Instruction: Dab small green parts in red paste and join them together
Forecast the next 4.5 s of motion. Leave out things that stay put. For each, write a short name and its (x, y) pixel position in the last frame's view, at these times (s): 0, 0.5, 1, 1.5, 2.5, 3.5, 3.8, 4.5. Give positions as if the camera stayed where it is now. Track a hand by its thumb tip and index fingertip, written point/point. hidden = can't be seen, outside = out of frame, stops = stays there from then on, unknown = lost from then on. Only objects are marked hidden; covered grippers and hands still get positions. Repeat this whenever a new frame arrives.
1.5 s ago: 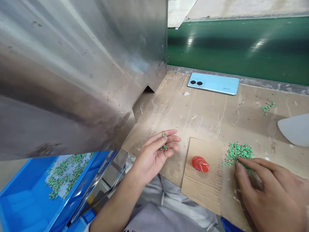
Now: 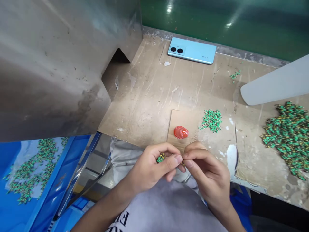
bunch of green and gold parts: (161, 157) (161, 157) (153, 141) (149, 142) (146, 143) (147, 146) stops
small green pin part: (184, 162) (182, 153) (191, 130) (188, 132) (187, 132) (195, 133) (196, 137) (197, 135)
left hand: (185, 157)/(181, 163) (180, 155)/(180, 156) (174, 141)/(170, 143) (169, 140)/(168, 142) (160, 134)/(164, 146) (168, 140)/(163, 140) (169, 142)/(164, 141) (169, 142)/(164, 143)
right hand: (184, 159)/(183, 161) (184, 155)/(184, 157) (194, 132)/(193, 135) (192, 131)/(190, 133) (194, 132)/(190, 133) (199, 134)/(198, 133) (201, 138)/(199, 138) (200, 136)/(200, 136)

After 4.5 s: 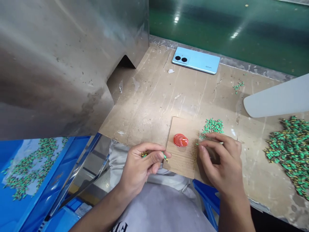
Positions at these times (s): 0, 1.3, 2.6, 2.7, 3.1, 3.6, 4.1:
bunch of green and gold parts: (145, 154) (154, 174) (159, 174) (160, 175) (161, 176) (162, 179) (158, 179)
small green pin part: (197, 144) (179, 177) (179, 184) (180, 185) (183, 191) (183, 192) (181, 185)
left hand: (167, 150)/(163, 150) (188, 185)/(180, 180) (188, 198)/(177, 184) (188, 200)/(179, 187) (190, 201)/(182, 190) (192, 207)/(182, 191) (195, 200)/(183, 183)
right hand: (200, 145)/(200, 146) (181, 173)/(180, 179) (182, 186)/(180, 190) (182, 185)/(181, 191) (182, 184)/(185, 193) (185, 187)/(186, 195) (187, 194)/(184, 196)

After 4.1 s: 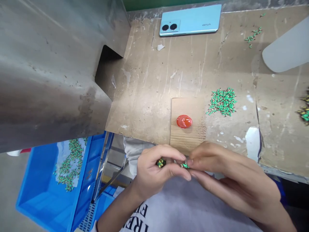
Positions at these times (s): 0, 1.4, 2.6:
bunch of green and gold parts: (161, 163) (161, 164) (146, 148)
small green pin part: (185, 166) (181, 158) hidden
left hand: (201, 178)/(187, 163) (176, 160)/(179, 162) (154, 138)/(152, 133)
right hand: (194, 173)/(189, 176) (188, 161)/(184, 165) outside

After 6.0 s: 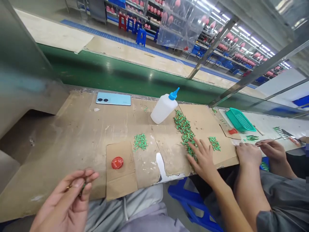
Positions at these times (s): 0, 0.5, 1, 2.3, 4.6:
bunch of green and gold parts: (81, 188) (81, 171) (81, 158) (82, 183) hidden
right hand: (191, 152)/(189, 142) (196, 151)/(194, 147) (192, 152)/(196, 142) (137, 152)/(136, 153) (138, 145)/(136, 148)

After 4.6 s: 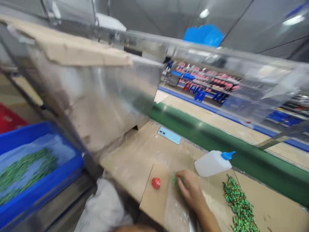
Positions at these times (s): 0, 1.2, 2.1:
left hand: outside/(169, 231) (116, 174)/(113, 172) (118, 173)/(118, 168)

